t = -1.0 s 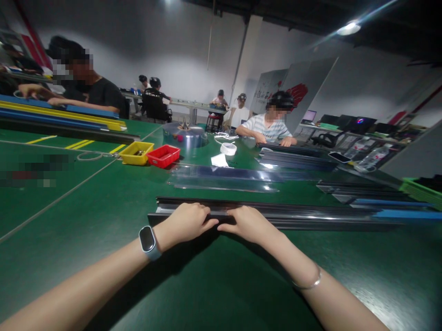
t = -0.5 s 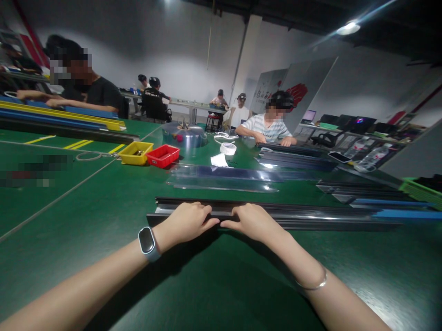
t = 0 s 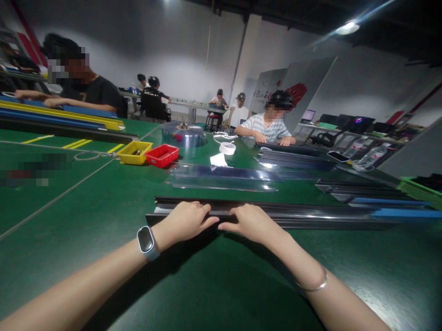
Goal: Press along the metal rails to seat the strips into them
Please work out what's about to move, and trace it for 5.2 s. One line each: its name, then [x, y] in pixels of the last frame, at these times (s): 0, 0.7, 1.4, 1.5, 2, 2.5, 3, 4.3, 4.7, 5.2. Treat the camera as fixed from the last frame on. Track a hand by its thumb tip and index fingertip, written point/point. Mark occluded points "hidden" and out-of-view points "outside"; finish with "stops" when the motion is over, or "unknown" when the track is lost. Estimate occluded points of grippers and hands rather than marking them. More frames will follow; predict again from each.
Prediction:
right hand: [221, 227]/[233, 220] [222, 226]/[234, 221] [220, 228]/[230, 220] [219, 227]/[229, 220] [219, 227]/[225, 218] [219, 226]/[225, 218] [218, 229]/[223, 218] [214, 224]/[218, 213] [212, 225]/[220, 219] [212, 226]/[223, 217]

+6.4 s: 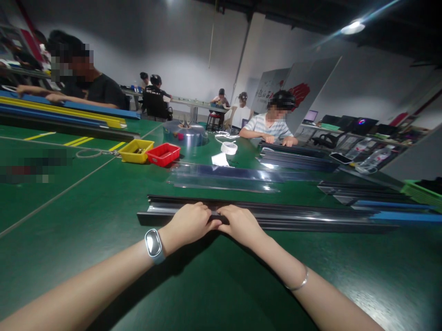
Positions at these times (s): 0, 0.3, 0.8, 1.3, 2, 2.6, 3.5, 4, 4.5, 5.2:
left hand: [220, 223]/[209, 219] [220, 223]/[209, 220] [220, 222]/[209, 219] [220, 221]/[201, 218] [221, 223]/[205, 218] [220, 222]/[205, 218] [220, 220]/[206, 219] [220, 219]/[207, 219] [219, 216]/[203, 217] [218, 212]/[203, 215]
right hand: [216, 225]/[218, 215] [216, 225]/[219, 217] [219, 225]/[225, 220] [224, 227]/[236, 222] [218, 227]/[220, 216] [220, 227]/[225, 220] [219, 226]/[224, 221] [219, 225]/[221, 218] [216, 226]/[222, 218] [216, 226]/[226, 216]

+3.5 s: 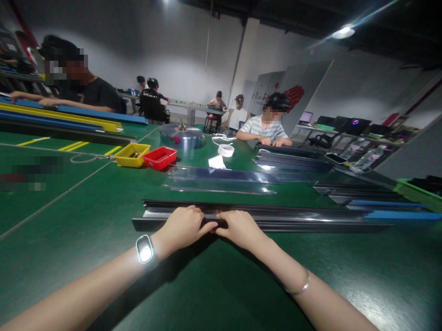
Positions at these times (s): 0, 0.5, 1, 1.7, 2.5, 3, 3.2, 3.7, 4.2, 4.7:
left hand: [216, 224]/[202, 223] [215, 223]/[203, 223] [214, 220]/[199, 222] [213, 216]/[199, 219] [214, 221]/[202, 222] [206, 222]/[194, 223] [214, 226]/[200, 224] [214, 225]/[201, 226] stops

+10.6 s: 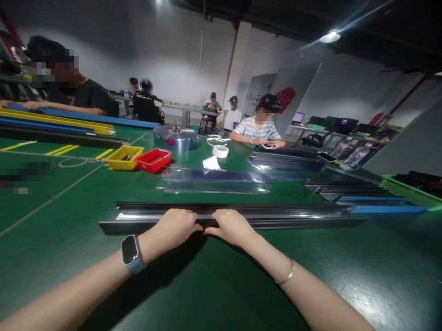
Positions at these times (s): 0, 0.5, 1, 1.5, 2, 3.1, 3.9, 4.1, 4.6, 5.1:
left hand: [201, 226]/[193, 225] [201, 224]/[193, 224] [193, 225]/[184, 222] [193, 225]/[185, 223] [193, 224]/[184, 223] [206, 223]/[197, 223] [206, 223]/[192, 224] [206, 223]/[194, 223] [207, 222]/[194, 221] [207, 223]/[191, 223]
right hand: [206, 232]/[215, 223] [205, 232]/[216, 221] [205, 232]/[219, 221] [206, 232]/[219, 221] [210, 232]/[224, 222] [204, 228]/[213, 221] [202, 227]/[211, 222] [202, 227]/[208, 221] [204, 225]/[209, 221] [206, 224]/[213, 222]

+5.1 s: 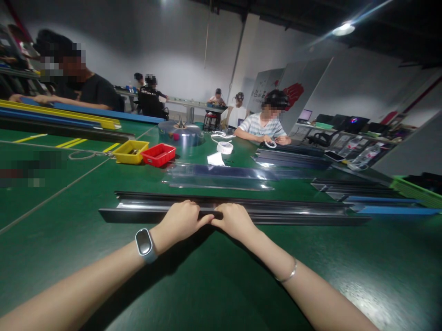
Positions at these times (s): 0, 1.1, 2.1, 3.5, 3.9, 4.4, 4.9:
left hand: [212, 217]/[196, 217] [211, 217]/[196, 216] [208, 217]/[194, 215] [203, 217]/[190, 214] [206, 215]/[193, 210] [196, 211]/[182, 211] [178, 215]/[173, 210]
right hand: [211, 218]/[218, 216] [212, 220]/[220, 214] [210, 221]/[221, 213] [208, 222]/[216, 214] [213, 219]/[218, 213] [187, 223]/[192, 211] [177, 224]/[190, 212]

